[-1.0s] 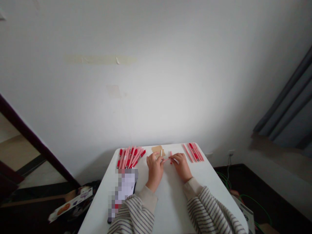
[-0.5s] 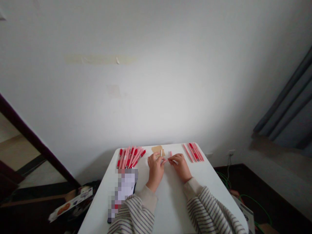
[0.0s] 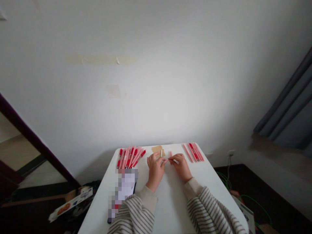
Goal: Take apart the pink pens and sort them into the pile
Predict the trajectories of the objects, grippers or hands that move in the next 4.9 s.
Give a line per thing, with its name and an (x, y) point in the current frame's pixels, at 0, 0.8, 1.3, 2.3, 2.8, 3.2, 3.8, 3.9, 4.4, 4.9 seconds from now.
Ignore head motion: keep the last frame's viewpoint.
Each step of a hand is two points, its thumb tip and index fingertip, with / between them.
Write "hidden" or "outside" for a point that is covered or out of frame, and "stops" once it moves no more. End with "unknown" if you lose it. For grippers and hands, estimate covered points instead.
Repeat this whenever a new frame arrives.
short pink pen grip section: (170, 154) (170, 154) (170, 154) (170, 154) (171, 154) (170, 156) (169, 158) (168, 158) (167, 159) (166, 160)

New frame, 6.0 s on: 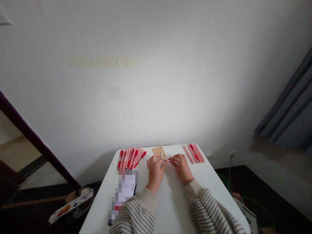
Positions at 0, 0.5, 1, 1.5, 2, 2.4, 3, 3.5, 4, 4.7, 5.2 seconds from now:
white pen refill: (162, 155) (162, 155) (162, 155) (162, 155) (162, 155) (162, 157) (163, 157) (165, 158) stops
short pink pen grip section: (168, 161) (173, 157) (173, 157) (171, 159) (171, 163) stops
left hand: (166, 163)/(166, 161) (164, 163)/(164, 161) (163, 163)/(163, 161) (161, 163)/(161, 161) (160, 164)/(160, 162) (160, 164)/(160, 162) (161, 165)/(160, 164) (160, 163)/(162, 163) (164, 162)/(165, 161) (160, 162)/(160, 160) (157, 163)/(156, 160)

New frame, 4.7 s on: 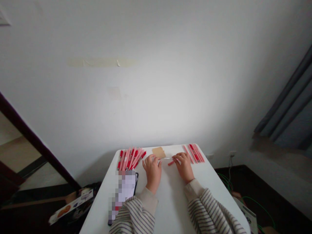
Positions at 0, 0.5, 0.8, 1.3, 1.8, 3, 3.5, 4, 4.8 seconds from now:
left hand: (160, 162)/(160, 160) (157, 163)/(156, 160) (156, 162)/(157, 161) (160, 162)/(161, 161) (160, 161)/(161, 161) (162, 162)/(163, 161) (162, 162)/(163, 161) (161, 161)/(163, 159) (154, 160)/(151, 162)

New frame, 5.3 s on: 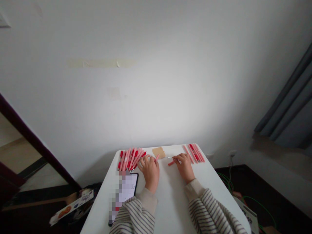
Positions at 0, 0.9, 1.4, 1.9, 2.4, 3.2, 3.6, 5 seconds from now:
pink pen barrel: (157, 157) (160, 158) (160, 158) (161, 159) (165, 162) (165, 161) (165, 161) (161, 158)
left hand: (154, 160)/(154, 160) (156, 160)/(157, 158) (156, 161)/(158, 158) (157, 161)/(159, 159) (162, 161)/(163, 160) (162, 162)/(162, 160) (162, 162)/(163, 160) (158, 161)/(159, 159)

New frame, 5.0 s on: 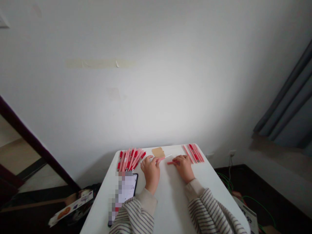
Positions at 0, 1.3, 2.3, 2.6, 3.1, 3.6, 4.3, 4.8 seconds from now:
short pink pen grip section: (171, 163) (176, 156) (170, 159) stops
right hand: (173, 161)/(172, 161) (180, 156)/(176, 155) (174, 159)/(170, 157) (175, 159)/(170, 158) (175, 159)/(171, 158) (174, 157)/(171, 157) (172, 160)/(172, 160) (171, 159)/(172, 156)

